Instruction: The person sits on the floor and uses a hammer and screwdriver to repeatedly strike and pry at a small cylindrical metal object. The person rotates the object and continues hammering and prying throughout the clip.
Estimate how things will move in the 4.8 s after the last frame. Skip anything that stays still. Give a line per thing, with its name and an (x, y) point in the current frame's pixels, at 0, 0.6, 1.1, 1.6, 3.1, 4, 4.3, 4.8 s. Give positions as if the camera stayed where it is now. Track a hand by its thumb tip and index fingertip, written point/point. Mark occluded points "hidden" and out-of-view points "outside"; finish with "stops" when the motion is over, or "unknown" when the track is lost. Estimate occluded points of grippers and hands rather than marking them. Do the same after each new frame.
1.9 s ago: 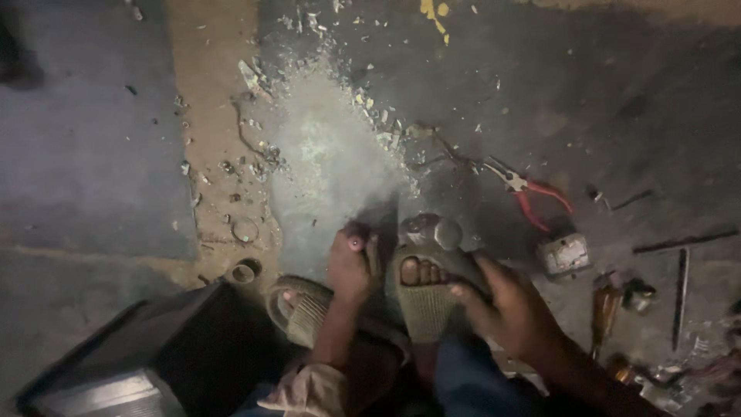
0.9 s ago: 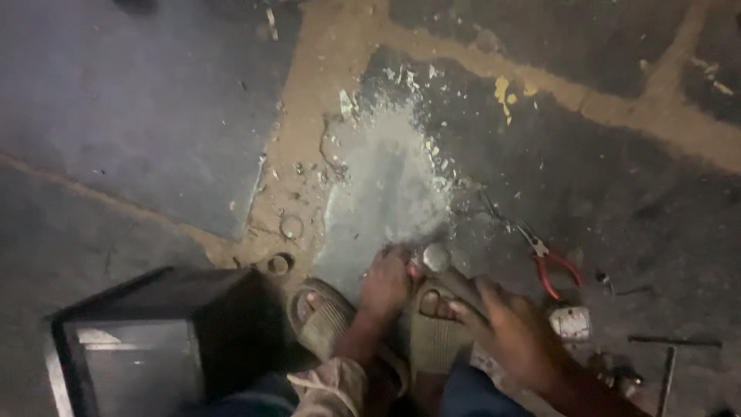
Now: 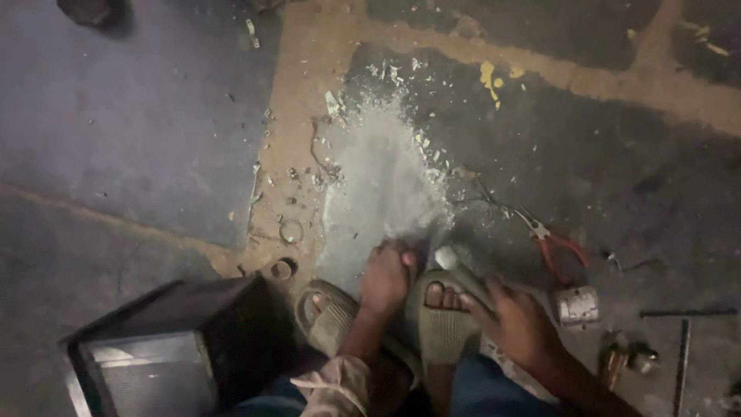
hammer: (470, 285) (505, 295) (505, 295) (505, 295) (488, 279) (590, 307) (492, 262) (487, 279)
red-handled screwdriver: (408, 258) (424, 261) (420, 266) (416, 263) (402, 260) (411, 257) stops
small metal cylinder: hidden (402, 268) (388, 274) (388, 274) hidden hidden hidden hidden
left hand: (411, 251)/(403, 248) (418, 280)/(403, 253) (409, 279)/(375, 247) (410, 278)/(373, 249) (406, 267)/(394, 249) (411, 265)/(395, 247) (413, 262)/(396, 246) (406, 264)/(394, 247)
right hand: (473, 306)/(483, 285) (419, 271)/(423, 251) (430, 279)/(434, 254) (426, 277)/(423, 252) (478, 290)/(500, 268) (491, 305)/(495, 286) (498, 295)/(503, 281) (481, 293)/(504, 281)

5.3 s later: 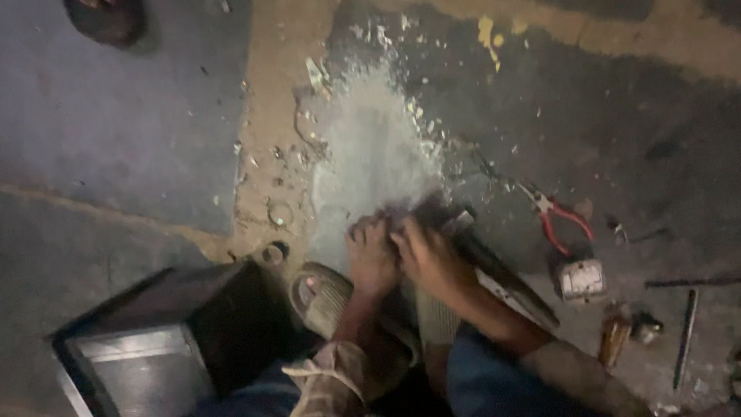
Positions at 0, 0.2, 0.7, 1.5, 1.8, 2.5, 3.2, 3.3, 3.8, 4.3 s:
hammer: (492, 262) (492, 262) (492, 262) (492, 262) (477, 255) (475, 246) (464, 245) (480, 233) (483, 268) (525, 288)
red-handled screwdriver: (399, 233) (405, 226) (413, 210) (402, 234) (399, 241) (412, 233) (411, 232) (413, 233) (418, 236) hidden
left hand: (400, 245)/(383, 211) (409, 246)/(385, 213) (416, 247)/(383, 217) (396, 249)/(387, 224) (403, 246)/(386, 236) (414, 240)/(396, 230) (415, 232)/(396, 222) (415, 234)/(396, 224) (412, 239)/(397, 232) (407, 247)/(394, 228)
right hand: (393, 238)/(400, 217) (402, 214)/(409, 198) (408, 179)/(418, 165) (388, 249)/(390, 227) (457, 248)/(476, 228) (471, 266)/(482, 246) (474, 273)/(488, 242) (482, 265)/(499, 238) (487, 282)/(502, 257) (405, 259)/(408, 219)

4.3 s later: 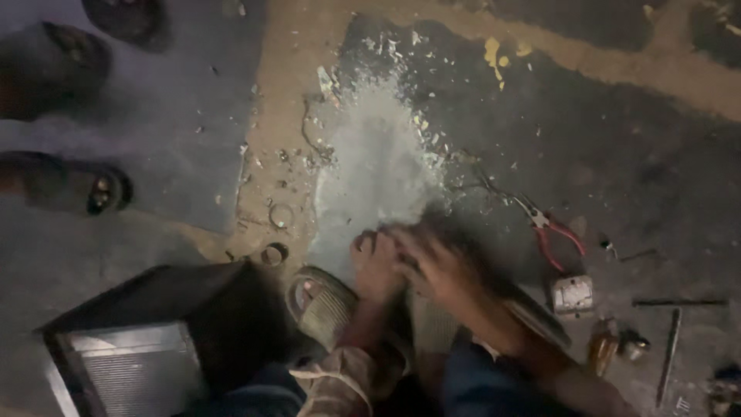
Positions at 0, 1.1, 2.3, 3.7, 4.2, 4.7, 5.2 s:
hammer: (518, 301) (518, 301) hidden (466, 244) (479, 239) (455, 182) (461, 187)
red-handled screwdriver: hidden (433, 228) (418, 184) (391, 171) stops
small metal cylinder: hidden (382, 250) (379, 193) hidden hidden hidden hidden
left hand: (403, 256)/(391, 236) (407, 251)/(373, 238) (405, 199)/(370, 176) (397, 178)/(389, 164) (401, 178)/(387, 164) (402, 177)/(388, 160) (404, 176)/(390, 159)
right hand: (403, 267)/(407, 227) (452, 224)/(453, 216) (419, 182)/(430, 159) (459, 231)/(477, 210) (476, 244)/(478, 237) (449, 207)/(467, 167) (455, 210)/(474, 193)

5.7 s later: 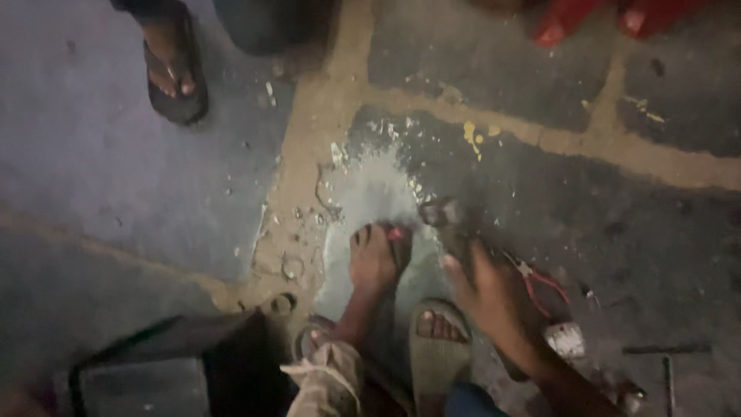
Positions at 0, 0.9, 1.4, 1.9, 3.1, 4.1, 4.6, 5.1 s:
hammer: (461, 249) (474, 264) (485, 276) (485, 276) (485, 276) (485, 276) (485, 276) (477, 283)
red-handled screwdriver: (395, 233) (394, 233) (406, 215) (409, 228) (402, 234) hidden hidden (392, 234)
small metal cylinder: hidden hidden (386, 238) (379, 253) (380, 254) (385, 253) hidden hidden
left hand: (397, 234)/(387, 223) (396, 240)/(388, 222) (407, 240)/(375, 214) (400, 260)/(365, 238) (396, 263)/(366, 241) (387, 247)/(377, 220) (391, 235)/(384, 213) (395, 236)/(387, 224)
right hand: (452, 266)/(473, 247) (403, 267)/(425, 226) (404, 197)/(408, 193) (419, 222)/(422, 214) (404, 236)/(407, 224) (391, 235)/(396, 224) (393, 238)/(398, 219) (421, 254)/(433, 231)

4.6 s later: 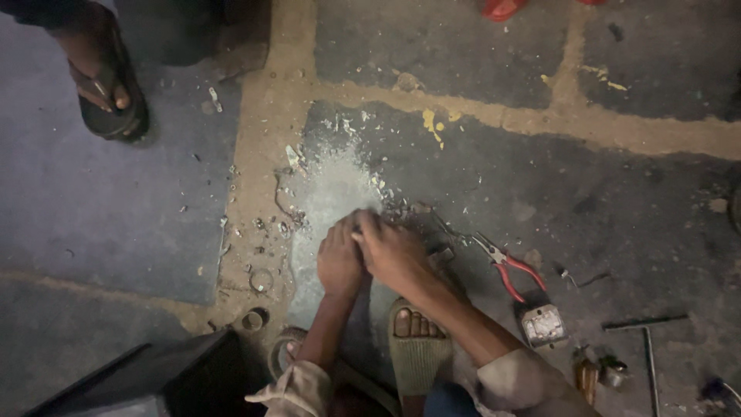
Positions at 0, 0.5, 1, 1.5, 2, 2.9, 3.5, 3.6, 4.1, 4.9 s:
hammer: (447, 262) (448, 272) (449, 280) (403, 258) (410, 253) (489, 264) (440, 269) (442, 274) (449, 300) hidden
red-handled screwdriver: hidden (362, 232) (365, 236) (365, 237) (364, 238) (362, 232) (363, 234) (362, 235) (378, 217) (385, 230)
left hand: (360, 234)/(352, 212) (365, 235)/(356, 223) (372, 231)/(358, 225) (380, 240)/(361, 219) (377, 232)/(361, 221) (369, 228)/(358, 219) (375, 230)/(359, 220) (374, 230)/(359, 217) (385, 234)/(349, 210) (372, 256)/(332, 232)
right hand: (360, 238)/(364, 218) (390, 252)/(401, 227) (443, 289)/(457, 264) (401, 275)/(414, 262) (413, 270)/(424, 250) (412, 273)/(423, 247) (417, 272)/(441, 241) (378, 265)/(398, 219) (380, 181)/(388, 183) (391, 227)/(406, 200)

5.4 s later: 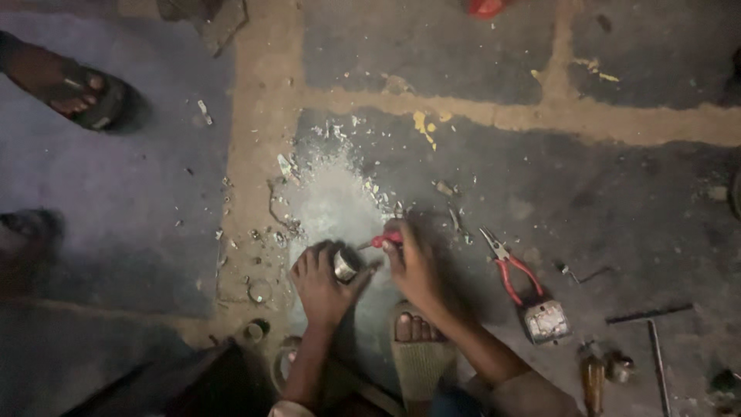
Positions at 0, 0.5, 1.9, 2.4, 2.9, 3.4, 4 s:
hammer: hidden hidden hidden hidden hidden (422, 283) (450, 278)
red-handled screwdriver: (381, 241) (372, 247) (368, 249) (366, 248) (361, 246) (359, 244) (366, 245)
left hand: (371, 268)/(337, 244) (373, 268)/(339, 249) (372, 257)/(340, 227) (371, 257)/(346, 225) (364, 252)/(351, 227) (363, 244)/(352, 239) (368, 244)/(356, 227)
right hand: (386, 242)/(390, 227) (379, 255)/(378, 236) (374, 255)/(367, 240) (368, 253)/(365, 238) (361, 254)/(358, 235) (405, 281)/(416, 250) (444, 262)/(443, 258)

